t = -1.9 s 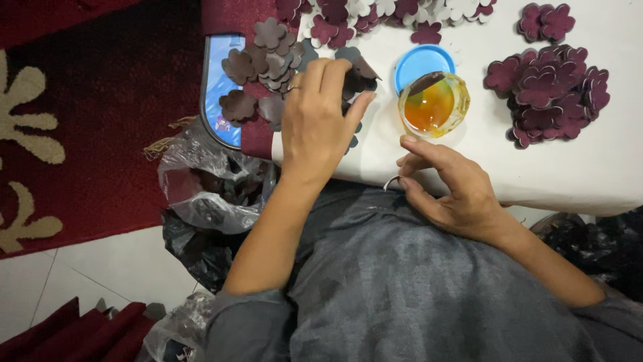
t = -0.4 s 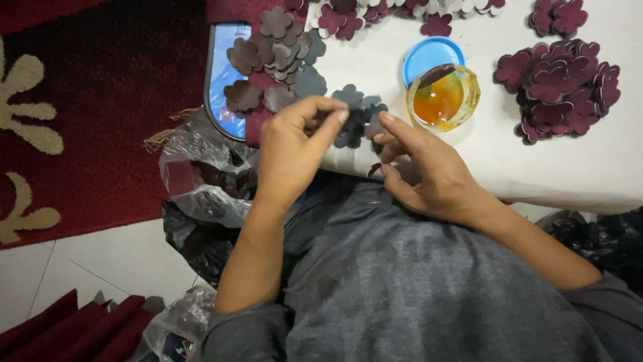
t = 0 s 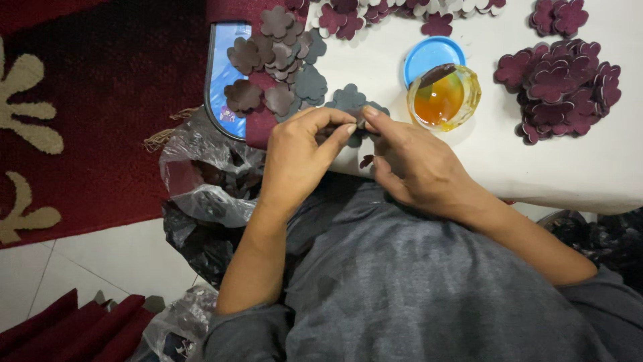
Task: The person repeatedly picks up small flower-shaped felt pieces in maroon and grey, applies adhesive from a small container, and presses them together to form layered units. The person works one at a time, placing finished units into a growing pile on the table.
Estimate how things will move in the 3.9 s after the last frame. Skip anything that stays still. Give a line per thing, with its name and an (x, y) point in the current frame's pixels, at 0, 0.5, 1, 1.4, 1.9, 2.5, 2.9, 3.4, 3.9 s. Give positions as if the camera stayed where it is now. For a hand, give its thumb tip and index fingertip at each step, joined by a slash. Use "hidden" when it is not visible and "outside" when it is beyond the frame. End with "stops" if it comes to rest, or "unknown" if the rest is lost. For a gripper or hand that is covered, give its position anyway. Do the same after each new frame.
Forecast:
small maroon flower piece with white backing: (368, 161) (369, 160) (367, 160) (364, 156) (368, 158) (350, 155) (353, 150) (389, 161) (417, 159)
brown and grey flower piece: hidden hidden hidden hidden (352, 122) (293, 94) (309, 103) (353, 135) (388, 156)
left hand: (350, 128)/(348, 120) (349, 135)/(347, 126) (348, 130)/(345, 122) (299, 85)/(298, 77) (339, 131)/(334, 124) (274, 87)/(281, 91) (292, 97)/(299, 94) (351, 143)/(330, 92) (358, 145)/(375, 110)
right hand: (380, 160)/(373, 110) (383, 158)/(382, 105) (377, 159)/(377, 90) (376, 154)/(378, 81) (379, 158)/(395, 85) (362, 154)/(365, 69) (366, 151)/(391, 55) (405, 160)/(464, 49) (428, 156)/(491, 58)

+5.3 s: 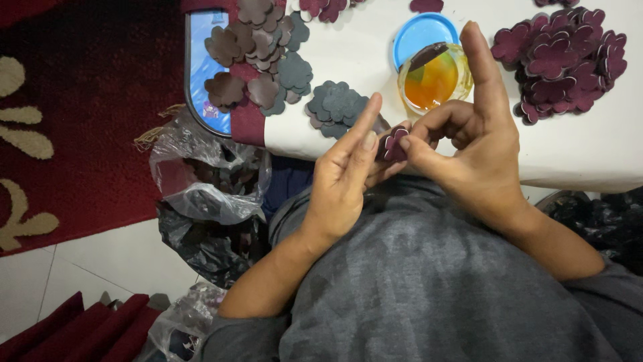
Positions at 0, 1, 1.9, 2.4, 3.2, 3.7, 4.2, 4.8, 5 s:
small maroon flower piece with white backing: (396, 144) (386, 137) (390, 130) (391, 127) (389, 123) (390, 133) (393, 160) (400, 136) (402, 133)
brown and grey flower piece: (388, 144) (381, 135) (388, 127) (389, 124) (387, 120) (390, 128) (393, 157) (401, 132) (402, 130)
left hand: (367, 138)/(378, 98) (375, 137)/(349, 86) (382, 131)/(335, 70) (381, 131)/(332, 66) (381, 126)/(342, 61) (384, 132)/(357, 60) (390, 170)/(350, 62) (399, 148)/(363, 50) (394, 141)/(362, 58)
right hand: (409, 140)/(476, 36) (419, 127)/(491, 26) (401, 137)/(436, 42) (402, 124)/(436, 37) (402, 129)/(432, 39) (402, 136)/(422, 40) (408, 161)/(394, 73) (416, 142)/(465, 24) (418, 138)/(466, 27)

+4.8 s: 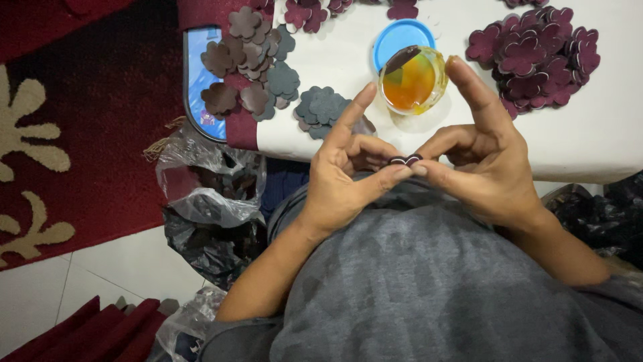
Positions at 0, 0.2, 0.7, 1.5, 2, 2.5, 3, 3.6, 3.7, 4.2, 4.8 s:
small maroon flower piece with white backing: (406, 163) (408, 160) (415, 160) (432, 169) (431, 165) (427, 163) (427, 171) (411, 167) (411, 167) (565, 63) hidden
brown and grey flower piece: (406, 160) (408, 158) (415, 156) (431, 165) (430, 162) (426, 162) (425, 168) (412, 164) (411, 164) (565, 63) hidden
left hand: (405, 174)/(367, 87) (400, 168)/(367, 93) (400, 157)/(367, 95) (424, 187)/(398, 112) (425, 187)/(405, 117) (419, 178)/(398, 115) (411, 173)/(400, 115) (405, 173)/(394, 122) (404, 172)/(391, 119) (328, 53)/(323, 29) (340, 33)/(332, 31)
right hand: (421, 168)/(460, 62) (423, 164)/(461, 64) (427, 157)/(456, 70) (433, 173)/(450, 85) (437, 166)/(452, 88) (452, 153)/(475, 75) (441, 164)/(456, 86) (427, 170)/(453, 88) (429, 172)/(457, 89) (587, 85)/outside (432, 137)/(451, 102)

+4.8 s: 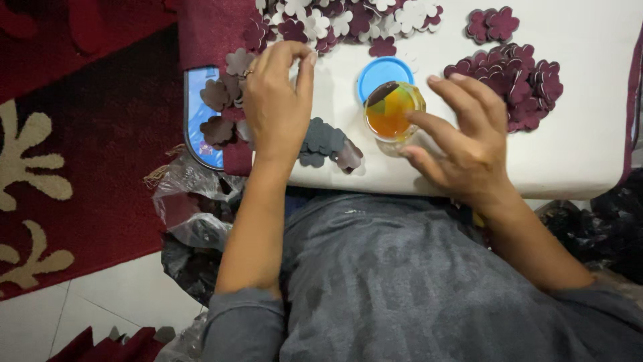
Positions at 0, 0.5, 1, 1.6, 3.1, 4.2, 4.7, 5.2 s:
small maroon flower piece with white backing: (307, 55) (324, 119) (354, 145) (384, 158) (414, 163) (393, 165) stops
dark grey flower piece: hidden hidden hidden hidden hidden (370, 130) (360, 118) (375, 125)
left hand: (310, 57)/(303, 56) (315, 112)/(316, 92) (344, 145)/(340, 111) (369, 163)/(363, 115) (357, 149)/(360, 129) (361, 132)/(358, 127) (355, 133)/(347, 123) (377, 133)/(368, 110)
right hand: (398, 145)/(412, 113) (384, 153)/(403, 114) (400, 183)/(422, 150) (412, 167)/(390, 159) (430, 161)/(458, 104) (408, 163)/(409, 119) (405, 169)/(409, 122) (406, 167)/(405, 114)

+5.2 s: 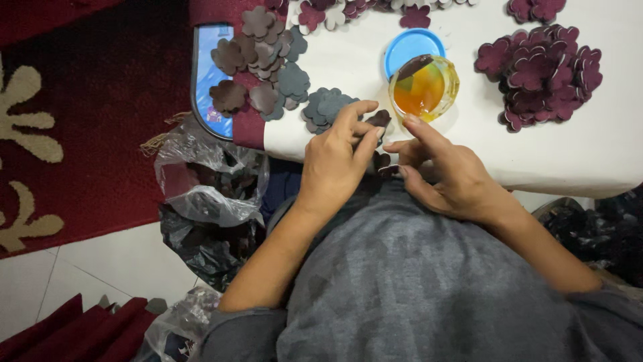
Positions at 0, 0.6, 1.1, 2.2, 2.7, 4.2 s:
small maroon flower piece with white backing: (390, 170) (388, 163) (394, 155) (403, 172) (399, 174) (404, 158)
brown and grey flower piece: hidden hidden (367, 122) (398, 169) (396, 171) (405, 153)
left hand: (379, 131)/(372, 105) (348, 109)/(343, 84) (355, 122)/(355, 123) (379, 138)/(386, 108) (381, 139)/(378, 100) (398, 156)/(363, 84)
right hand: (406, 169)/(411, 114) (400, 159)/(399, 92) (413, 153)/(460, 70) (422, 168)/(433, 74) (417, 168)/(433, 71) (420, 163)/(439, 70)

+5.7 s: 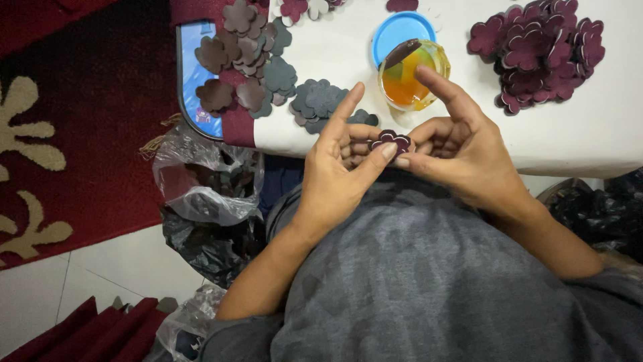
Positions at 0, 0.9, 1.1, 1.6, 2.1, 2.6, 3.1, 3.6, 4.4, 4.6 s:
small maroon flower piece with white backing: (390, 146) (393, 149) (393, 149) (395, 148) (394, 154) (396, 146) (398, 142) (402, 147) (410, 156) (410, 158)
brown and grey flower piece: (389, 142) (393, 145) (393, 145) (395, 145) (394, 150) (396, 143) (398, 139) (401, 144) (408, 154) (409, 155)
left hand: (389, 149)/(358, 85) (387, 149)/(358, 86) (387, 150)/(358, 88) (389, 154)/(358, 88) (389, 151)/(359, 90) (390, 149)/(356, 85) (396, 157)/(354, 82) (390, 154)/(351, 84) (386, 149)/(352, 82) (403, 169)/(372, 88)
right hand: (405, 162)/(422, 72) (408, 157)/(422, 71) (408, 158)/(425, 70) (407, 158)/(423, 70) (406, 154)/(424, 67) (405, 158)/(427, 64) (410, 152)/(432, 62) (415, 151)/(426, 72) (421, 147)/(438, 71) (419, 153)/(434, 75)

